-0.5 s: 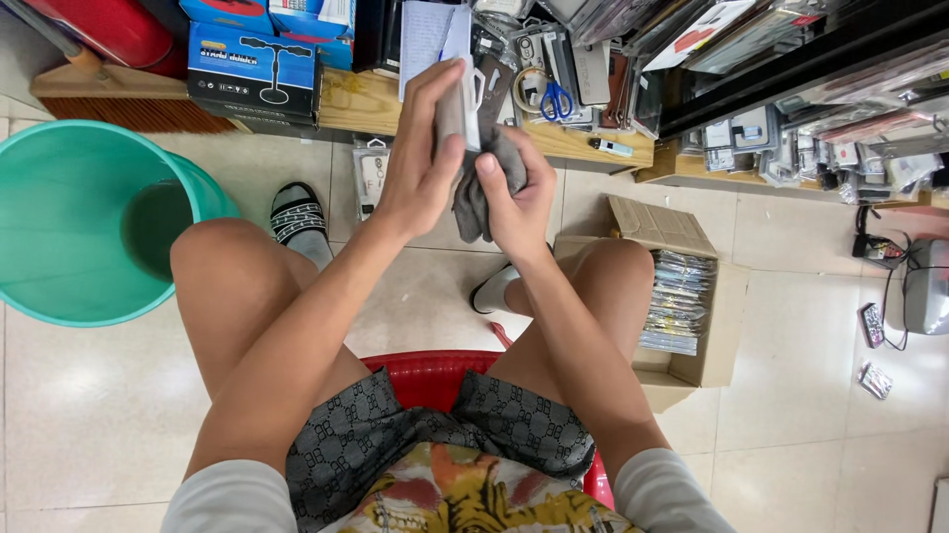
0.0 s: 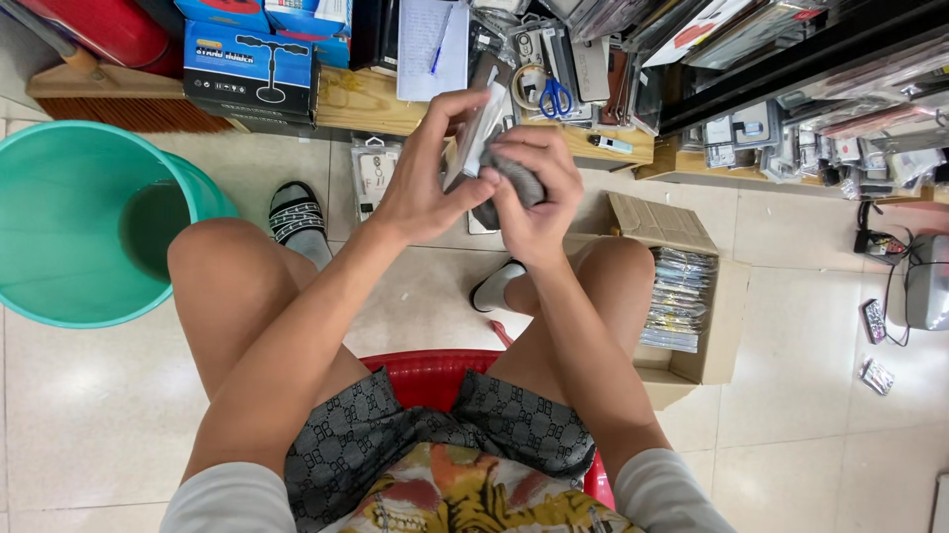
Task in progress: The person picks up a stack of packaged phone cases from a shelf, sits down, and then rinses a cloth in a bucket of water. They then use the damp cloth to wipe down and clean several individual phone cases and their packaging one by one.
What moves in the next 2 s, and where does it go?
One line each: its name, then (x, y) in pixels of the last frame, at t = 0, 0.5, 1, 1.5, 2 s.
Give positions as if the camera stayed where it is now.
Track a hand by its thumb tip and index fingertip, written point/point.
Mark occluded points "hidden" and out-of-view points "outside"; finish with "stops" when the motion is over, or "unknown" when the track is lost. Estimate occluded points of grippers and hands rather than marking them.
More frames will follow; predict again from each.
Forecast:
packaged phone case with white hang tab: (474, 133) (470, 133) (474, 162) (476, 183) (474, 164)
gray cloth: (510, 182) (497, 183) (526, 171) (536, 169) (543, 154)
left hand: (485, 183)/(488, 95) (480, 190)/(484, 105) (505, 218)/(500, 127) (500, 232)/(502, 146) (499, 244)/(507, 146)
right hand: (502, 159)/(515, 139) (505, 167)/(490, 143) (515, 135)/(517, 137) (531, 127)/(529, 127) (557, 118)/(551, 124)

